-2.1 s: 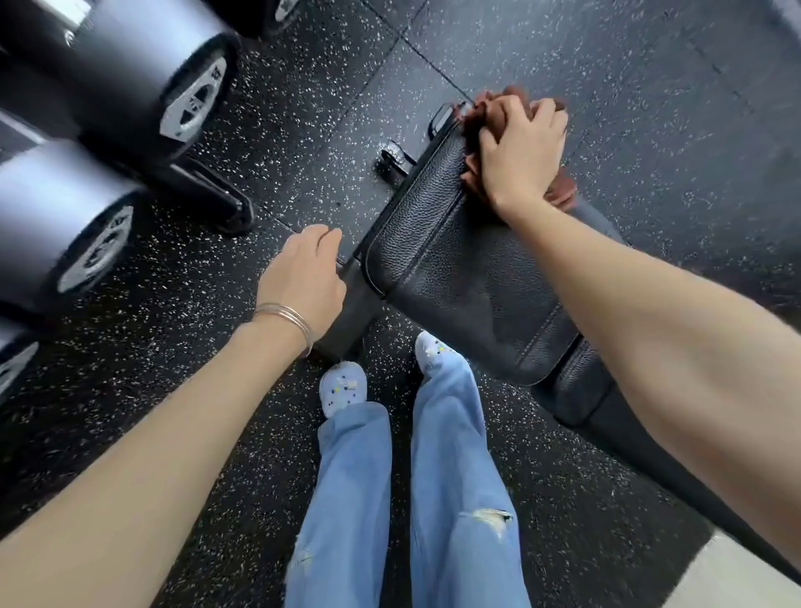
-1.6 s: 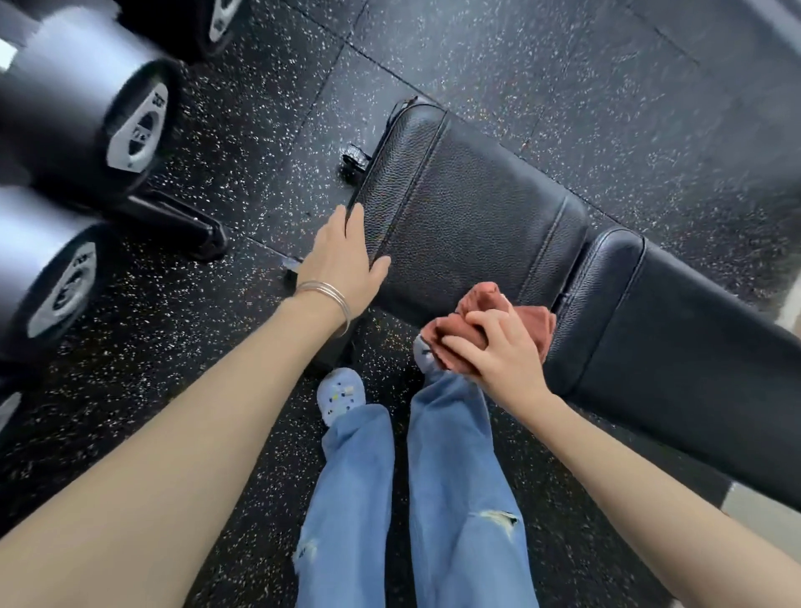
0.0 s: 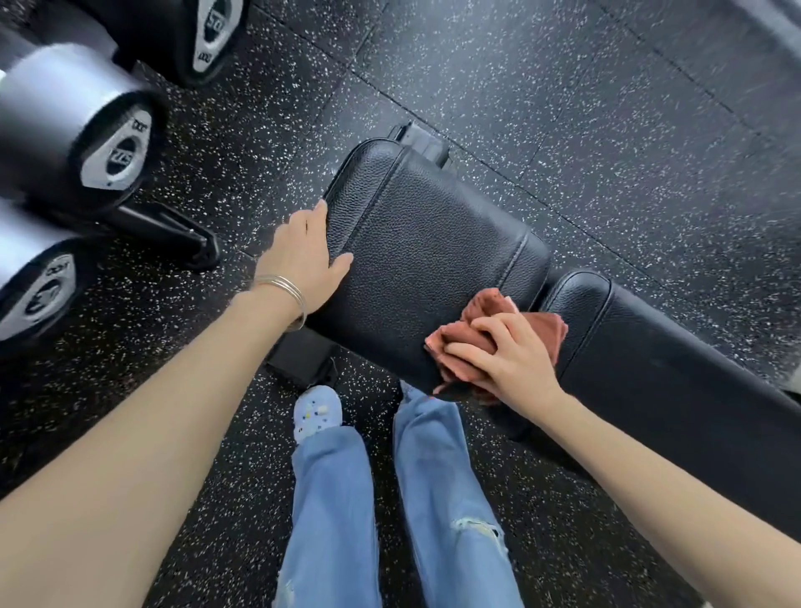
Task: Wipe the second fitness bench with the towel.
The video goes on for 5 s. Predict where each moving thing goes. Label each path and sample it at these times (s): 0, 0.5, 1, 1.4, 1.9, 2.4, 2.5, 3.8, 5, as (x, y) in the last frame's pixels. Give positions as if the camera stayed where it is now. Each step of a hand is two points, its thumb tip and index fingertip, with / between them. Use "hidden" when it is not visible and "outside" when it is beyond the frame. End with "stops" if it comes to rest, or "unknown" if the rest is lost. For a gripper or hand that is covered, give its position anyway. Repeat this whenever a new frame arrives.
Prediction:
reddish-brown towel: (494, 341) (465, 196) (475, 197) (404, 227) (408, 223) (465, 314) (509, 280) (482, 417) (700, 406)
left hand: (349, 251)/(316, 198) (384, 230)/(330, 179) (392, 214)/(339, 151) (340, 284)/(289, 216) (308, 319)/(280, 236) (335, 312)/(336, 249) (368, 316)/(375, 255) (425, 363)/(438, 312) (560, 375)/(586, 329)
right hand: (462, 349)/(454, 340) (438, 185)/(437, 152) (443, 167)/(450, 144) (370, 246)/(370, 217) (365, 221)/(375, 193) (436, 324)/(436, 293) (490, 280)/(503, 249) (463, 414)/(453, 405) (687, 389)/(716, 377)

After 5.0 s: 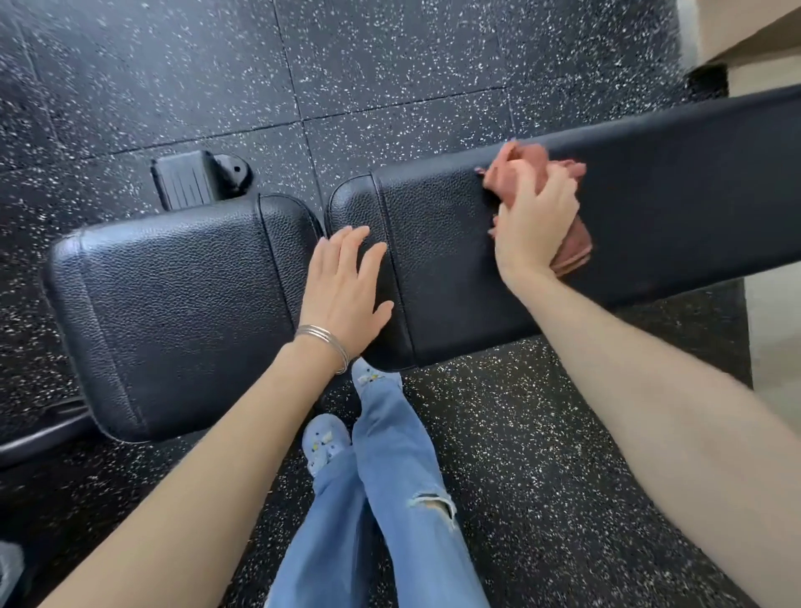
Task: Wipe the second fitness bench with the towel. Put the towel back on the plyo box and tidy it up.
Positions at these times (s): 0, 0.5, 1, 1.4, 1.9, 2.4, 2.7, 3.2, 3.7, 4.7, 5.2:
reddish-brown towel: (536, 207) (577, 260) (529, 310) (644, 292) (705, 283) (565, 346) (668, 490) hidden hidden hidden hidden
left hand: (388, 296)/(376, 237) (387, 314)/(379, 253) (414, 348)/(414, 287) (467, 349)/(458, 296) (521, 321)/(529, 270) (455, 368)/(464, 311) (409, 516)/(428, 411) unknown
right hand: (514, 201)/(529, 169) (550, 255)/(565, 226) (513, 320)/(505, 286) (641, 291)/(660, 265) (719, 285)/(718, 267) (568, 346)/(546, 314) (634, 509)/(642, 419) unknown

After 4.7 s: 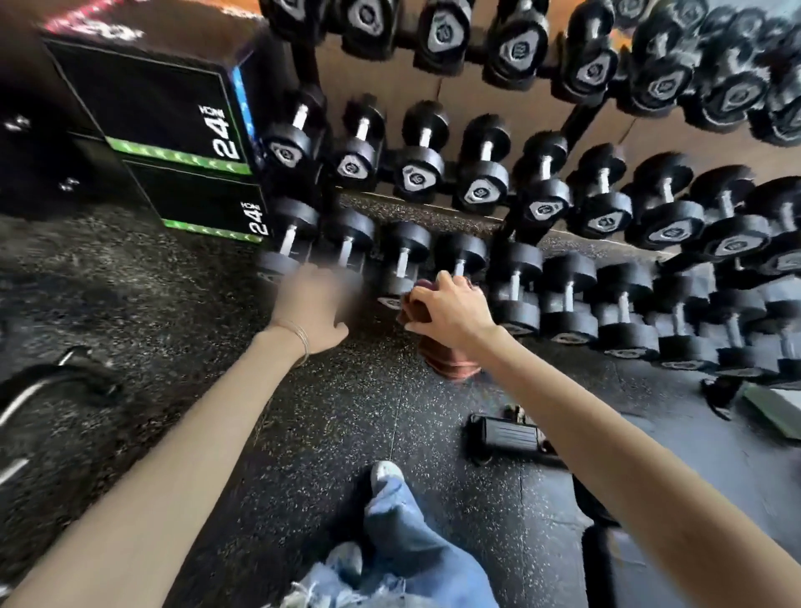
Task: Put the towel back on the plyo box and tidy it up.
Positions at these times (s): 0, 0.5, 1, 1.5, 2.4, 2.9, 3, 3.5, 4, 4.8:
reddish-brown towel: (442, 332) (352, 252) (265, 238) (175, 210) (166, 116) (133, 83) (132, 77) (140, 57) (162, 26) (179, 46)
left hand: (345, 321)/(346, 285) (277, 271)/(263, 242) (200, 264)/(187, 236) (110, 227)/(101, 200) (116, 122)/(106, 103) (90, 80)/(90, 60) (87, 74)/(88, 55) (104, 55)/(105, 39) (135, 31)/(135, 18) (168, 27)/(177, 28)
right hand: (404, 326)/(414, 298) (315, 252)/(312, 229) (227, 238)/(227, 218) (139, 208)/(143, 192) (137, 112)/(144, 104) (110, 74)/(122, 70) (109, 67)/(123, 64) (120, 45)/(133, 43) (144, 15)/(158, 15) (189, 35)/(200, 40)

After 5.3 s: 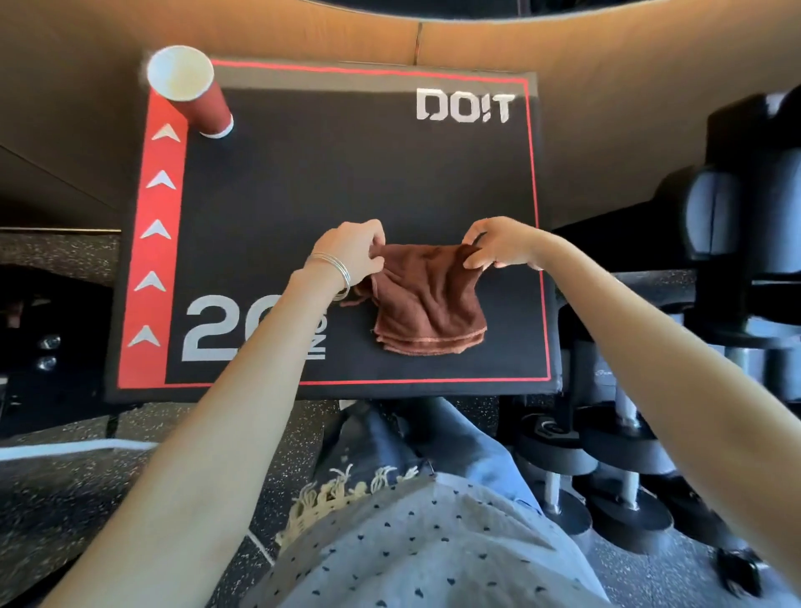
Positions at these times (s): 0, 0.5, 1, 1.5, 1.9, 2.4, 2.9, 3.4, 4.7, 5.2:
left hand: (379, 259)/(377, 248) (399, 316)/(404, 313) (386, 327)/(409, 318) (380, 326)/(402, 330) (380, 302)/(401, 284) (336, 310)/(347, 297) (359, 305)/(359, 286) (338, 299)/(349, 283) (404, 329)/(405, 281) (419, 322)/(420, 262)
right hand: (466, 265)/(464, 252) (473, 314)/(466, 312) (486, 320)/(468, 306) (479, 352)/(458, 334) (475, 313)/(458, 305) (373, 323)/(392, 299) (441, 307)/(432, 302) (399, 324)/(400, 301) (469, 326)/(457, 296) (432, 311)/(443, 271)

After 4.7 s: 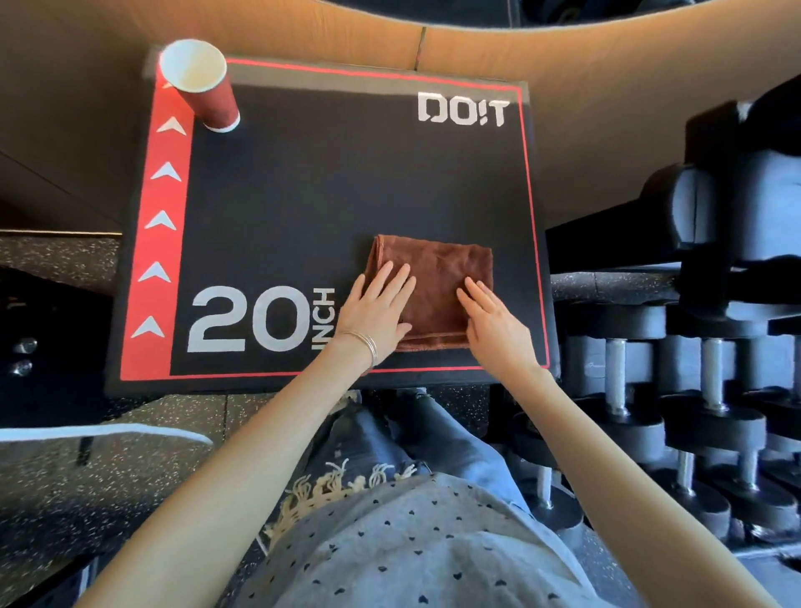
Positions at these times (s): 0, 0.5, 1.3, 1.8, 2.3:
reddish-brown towel: (431, 291) (430, 289) (472, 192) (479, 147) (478, 114)
left hand: (411, 319)/(411, 273) (425, 312)/(425, 254) (465, 214)/(465, 159) (471, 170)/(471, 118) (469, 136)/(469, 87)
right hand: (474, 316)/(461, 287) (437, 302)/(447, 264) (482, 200)/(482, 165) (488, 156)/(487, 122) (486, 120)/(485, 87)

